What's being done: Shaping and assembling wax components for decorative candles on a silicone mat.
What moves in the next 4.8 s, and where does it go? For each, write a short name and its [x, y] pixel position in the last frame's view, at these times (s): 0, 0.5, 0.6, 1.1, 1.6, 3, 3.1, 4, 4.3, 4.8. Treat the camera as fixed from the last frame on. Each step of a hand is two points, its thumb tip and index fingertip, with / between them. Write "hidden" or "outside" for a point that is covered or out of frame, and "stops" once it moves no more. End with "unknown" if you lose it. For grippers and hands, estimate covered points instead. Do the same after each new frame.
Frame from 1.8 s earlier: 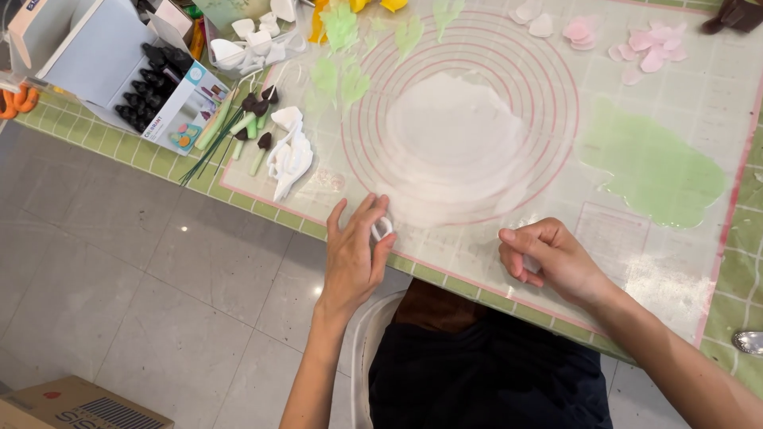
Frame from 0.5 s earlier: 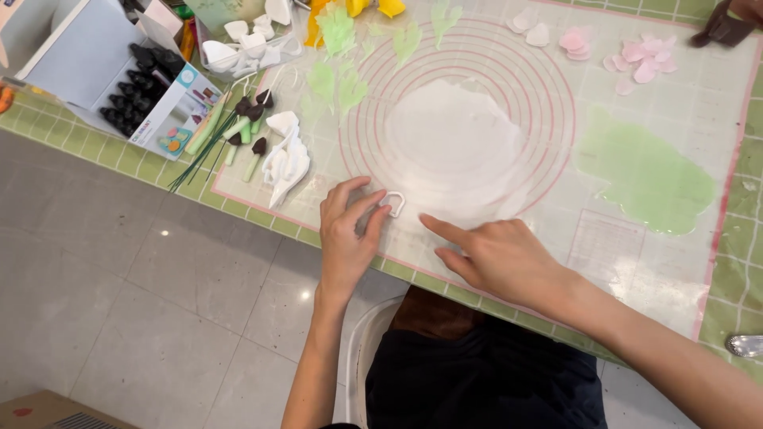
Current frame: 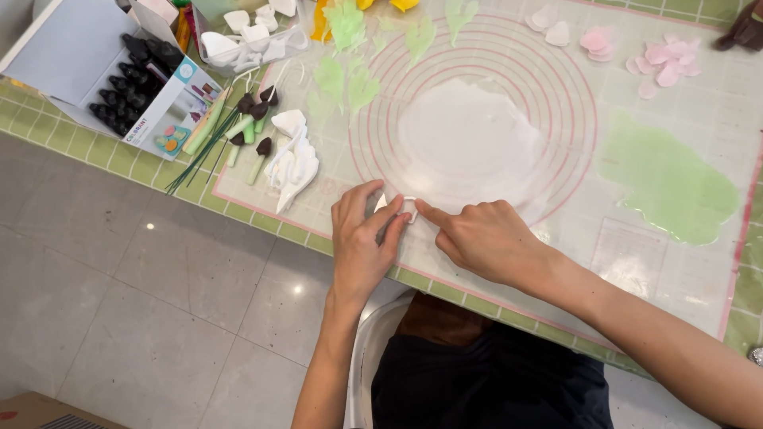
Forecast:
white petal-shaped outline cutter: [405, 210] [408, 216] [410, 216] [406, 213] [409, 213] [398, 220] [400, 220] [473, 247] [463, 249] [437, 238]
white convex petal mold half: hidden hidden hidden hidden [488, 291] [495, 286] [496, 287] [535, 261] [532, 252] [539, 239]
thin white wax petal: hidden hidden hidden hidden hidden hidden hidden [486, 251] [479, 245] [478, 228]
left hand: [408, 218]/[400, 199] [408, 224]/[404, 204] [408, 225]/[405, 204] [418, 223]/[401, 202] [415, 226]/[413, 213] [404, 237]/[405, 220] [405, 236]/[406, 222] [480, 253]/[488, 243] [480, 253]/[485, 232] [457, 231]/[461, 216]
right hand: [445, 233]/[421, 201] [438, 227]/[427, 220] [437, 229]/[434, 226] [437, 244]/[428, 216] [453, 302]/[468, 307] [458, 296]/[467, 304] [458, 297]/[468, 305] [493, 265]/[485, 237] [491, 261]/[485, 225] [500, 232]/[488, 231]

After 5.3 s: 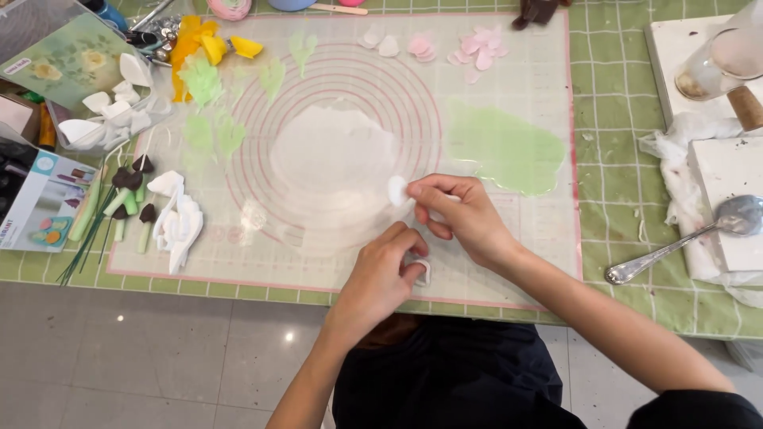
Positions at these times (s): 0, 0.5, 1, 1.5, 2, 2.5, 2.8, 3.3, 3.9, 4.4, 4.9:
white petal-shaped outline cutter: [421, 272] [439, 255] stops
white convex petal mold half: [451, 199] [456, 211] [439, 200] [449, 197] [440, 214] [469, 224] [477, 234] [451, 244] [460, 232] [458, 235] [456, 238]
white concave petal mold half: [166, 184] [166, 184] [166, 184] [166, 184] [166, 184] [166, 184] [168, 184] [381, 183] [426, 190] [427, 203] [422, 206]
thin white wax petal: [398, 191] [422, 185] [389, 185] [403, 211] [320, 198] [314, 174] [310, 160] [304, 135] [418, 197] [421, 201] [417, 203]
left hand: [420, 264]/[421, 251] [433, 236]/[432, 224] [382, 188]/[382, 182] [388, 212]/[389, 206] [316, 217]/[313, 203] [164, 182]/[113, 167] [160, 183]/[87, 157] [363, 180]/[303, 138] [411, 191]/[409, 190] [430, 205]/[422, 198] [427, 208]/[413, 194]
right hand: [418, 190]/[407, 199] [441, 185]/[429, 194] [454, 180]/[410, 173] [446, 181]/[441, 181] [449, 194]/[426, 194] [458, 190]/[439, 207] [458, 191]/[441, 214] [430, 209]/[417, 166] [446, 185]/[421, 202] [446, 185]/[434, 220] [443, 191]/[433, 224]

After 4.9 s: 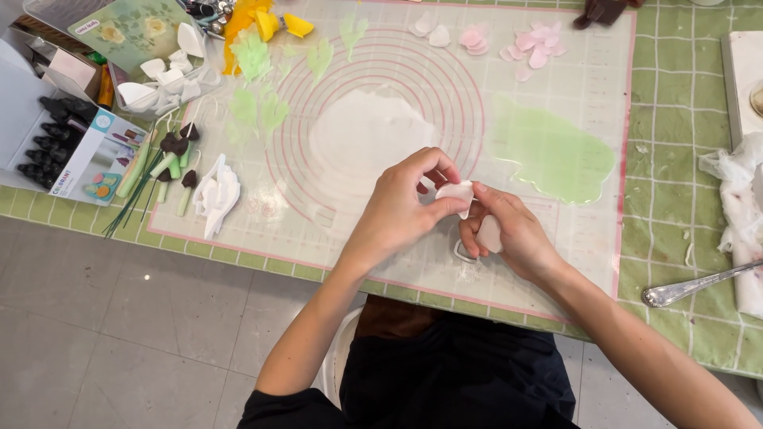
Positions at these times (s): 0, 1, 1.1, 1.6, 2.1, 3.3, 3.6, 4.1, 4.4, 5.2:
white convex petal mold half: [489, 234] [505, 218] [503, 220] [504, 218] [514, 213] [492, 173] [497, 174] [485, 186] [488, 188] [496, 182]
white concave petal mold half: [458, 197] [479, 176] [482, 177] [484, 175] [497, 160] [498, 176] [487, 176] [483, 173] [485, 175] [495, 170]
thin white wax petal: [453, 193] [477, 173] [480, 175] [483, 173] [498, 158] hidden hidden hidden hidden hidden
left hand: [464, 199]/[452, 183] [476, 202]/[474, 185] [482, 195]/[485, 160] [484, 192]/[485, 158] [513, 234]/[527, 201] [509, 185]/[489, 151] [481, 179]/[471, 142] [484, 198]/[475, 175] [484, 196]/[476, 178] [491, 189]/[486, 174]
right hand: [481, 183]/[466, 217] [507, 166]/[465, 173] [504, 168]/[466, 177] [510, 166]/[475, 183] [552, 145]/[477, 155] [526, 160]/[474, 159] [515, 173]/[479, 155] [491, 195]/[485, 170] [493, 194]/[488, 173] [499, 188]/[497, 168]

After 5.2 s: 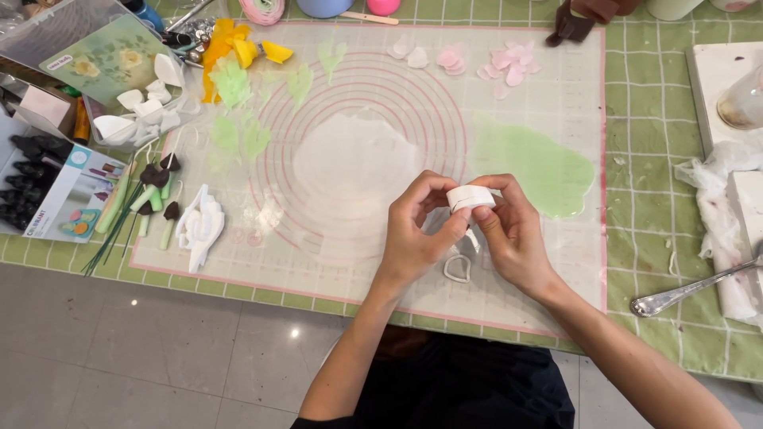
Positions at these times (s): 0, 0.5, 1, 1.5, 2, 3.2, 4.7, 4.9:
white convex petal mold half: [472, 203] [467, 205] [472, 201] [473, 201] [468, 199] [450, 202] [475, 252] [475, 252]
white concave petal mold half: [470, 192] [465, 195] [466, 190] [466, 189] [477, 187] [469, 200] [482, 212] [468, 206]
left hand: [468, 210]/[462, 196] [468, 210]/[458, 200] [469, 214]/[464, 188] [468, 218]/[464, 185] [473, 222]/[471, 173] [460, 225]/[453, 182] [478, 224]/[471, 188] [470, 215]/[465, 186]
right hand: [476, 208]/[473, 189] [473, 210]/[469, 191] [480, 200]/[471, 188] [480, 198]/[471, 188] [476, 194]/[466, 180] [477, 202]/[454, 184] [492, 209]/[457, 202] [495, 189]/[462, 187]

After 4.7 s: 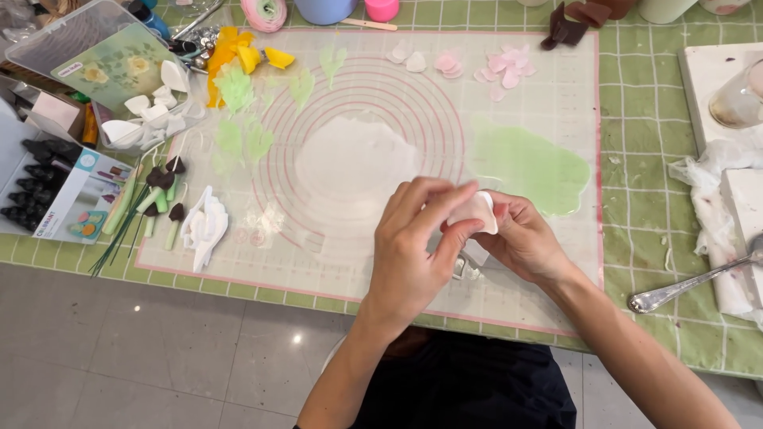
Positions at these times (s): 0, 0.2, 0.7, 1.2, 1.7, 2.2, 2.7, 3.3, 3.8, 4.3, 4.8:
white concave petal mold half: [482, 212] [468, 206] [453, 195] [450, 205] [451, 202] [459, 198] [461, 206] [463, 209] [472, 208] stops
thin white wax petal: [476, 211] [463, 205] [451, 197] [448, 204] [450, 202] [459, 198] [460, 206] [462, 210] [471, 208] stops
left hand: [477, 221]/[470, 186] [469, 214]/[465, 185] [448, 184]/[443, 184] [439, 182]/[433, 194] [442, 187]/[444, 186] [448, 205]/[459, 177] [444, 198]/[436, 189] [442, 198]/[444, 196] [452, 213]/[476, 190] [458, 212]/[477, 194] [468, 202]/[470, 196]
right hand: [492, 208]/[458, 202] [494, 189]/[463, 187] [478, 197]/[449, 183] [475, 201]/[442, 190] [474, 201]/[447, 189] [483, 181]/[457, 185] [486, 183]/[458, 196] [491, 187]/[464, 199] [493, 188]/[473, 191] [496, 188]/[475, 197] [501, 184]/[478, 198]

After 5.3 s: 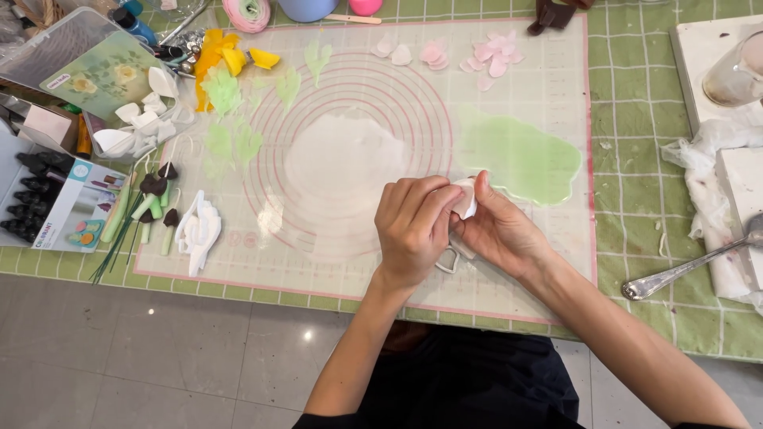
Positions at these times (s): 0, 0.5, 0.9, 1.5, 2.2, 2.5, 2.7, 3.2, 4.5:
white petal-shaped outline cutter: [447, 260] [447, 260] [447, 260] [447, 260] [446, 267] [381, 260] [307, 254] [304, 253] [282, 221]
white concave petal mold half: [466, 199] [463, 193] [466, 199] [478, 198] [512, 185] [505, 196] [478, 215] [404, 243] hidden
thin white wax petal: [463, 200] [458, 191] [377, 95] [374, 65] [363, 69] stops
left hand: [451, 196]/[454, 189] [440, 186]/[437, 183] [373, 87]/[371, 82] [360, 63]/[367, 49] [457, 281]/[458, 246] [401, 271]/[394, 240] [331, 257]/[314, 229] [329, 258]/[313, 231] [288, 228]/[269, 202]
right hand: [488, 175]/[466, 183] [489, 167]/[460, 179] [478, 174]/[452, 182] [488, 173]/[469, 181] [521, 159]/[507, 148] [506, 169]/[494, 165] [476, 187]/[464, 186] [376, 261]/[381, 254] [310, 218]/[303, 199]

